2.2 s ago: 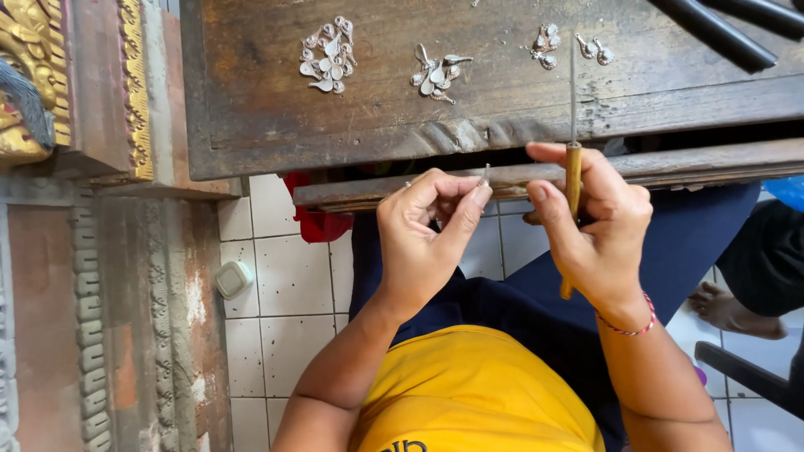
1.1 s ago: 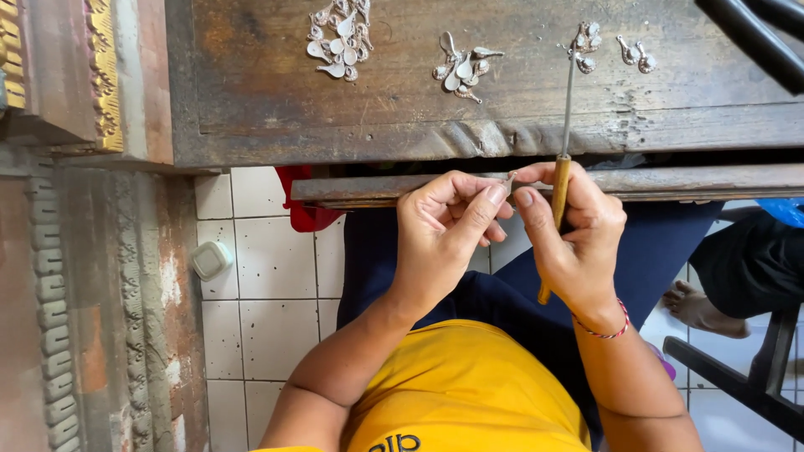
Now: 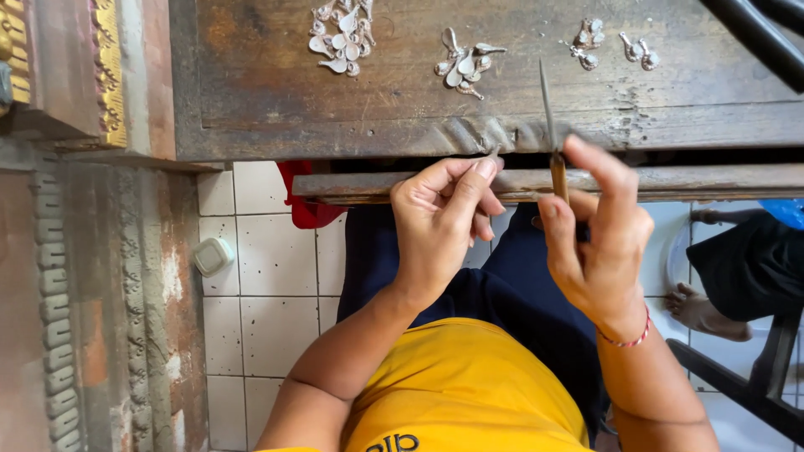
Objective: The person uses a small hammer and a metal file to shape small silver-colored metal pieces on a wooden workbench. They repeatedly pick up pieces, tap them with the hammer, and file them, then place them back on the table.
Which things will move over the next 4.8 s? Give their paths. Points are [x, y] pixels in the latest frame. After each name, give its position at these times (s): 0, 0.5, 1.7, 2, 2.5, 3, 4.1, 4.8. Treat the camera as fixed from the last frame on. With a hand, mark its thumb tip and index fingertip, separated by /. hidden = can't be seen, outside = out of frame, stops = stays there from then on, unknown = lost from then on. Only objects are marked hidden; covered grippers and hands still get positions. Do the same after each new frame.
wooden-handled metal file: [558, 171] [527, 198] [561, 183] [543, 199] [522, 221] [524, 212] [546, 230] [522, 191]
small silver teardrop piece: [492, 156] [487, 146] [503, 177] [499, 180] [496, 155] [497, 154] [503, 152] [494, 151]
left hand: [486, 165]/[504, 172] [489, 158]/[496, 185] [510, 192]/[516, 182] [499, 190]/[492, 186] [488, 160]/[487, 159] [485, 158]/[496, 160] [492, 160]/[499, 160] [484, 156]/[497, 160]
right hand: [554, 197]/[579, 144] [543, 225]/[528, 199] [524, 194]/[516, 181] [509, 213]/[513, 182] [529, 232]/[520, 199] [530, 221]/[515, 187] [557, 237]/[537, 212] [523, 213]/[511, 180]

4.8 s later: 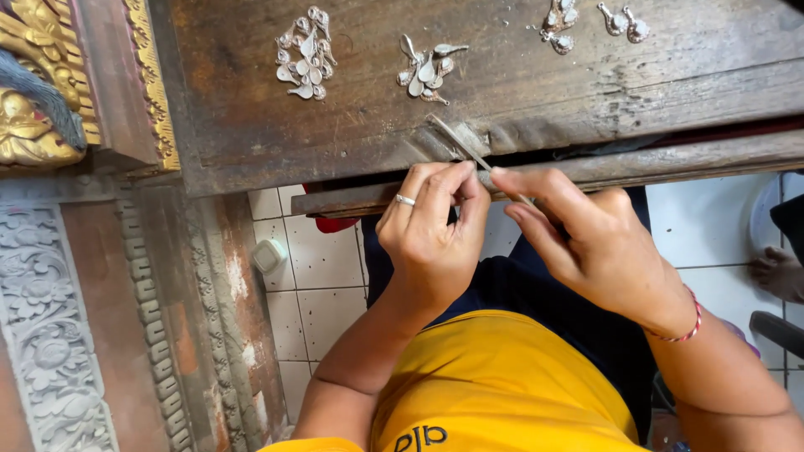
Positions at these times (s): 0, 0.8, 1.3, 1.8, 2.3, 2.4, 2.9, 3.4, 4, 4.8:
wooden-handled metal file: [513, 191] [513, 200] [513, 203] [548, 226] [485, 170] [521, 169] [556, 172] [550, 180] [565, 166] [531, 201]
small silver teardrop piece: [467, 158] hidden hidden hidden hidden [475, 162] [483, 200] [495, 202] [503, 193] [465, 149]
left hand: [458, 164]/[470, 169] [455, 169]/[470, 176] [455, 169]/[470, 190] [453, 167]/[472, 178] [457, 165]/[472, 181] [467, 172]/[470, 186] [482, 217]/[482, 202] [477, 224]/[486, 209] [468, 207]/[489, 190] [468, 161]/[479, 181]
right hand: [515, 215]/[499, 181] [553, 238]/[521, 210] [543, 246]/[521, 215] [551, 245]/[530, 206] [518, 214]/[496, 179] [520, 197]/[520, 141] [520, 190]/[519, 188] [514, 199]/[512, 191] [523, 184]/[531, 187] [550, 238]/[538, 207]

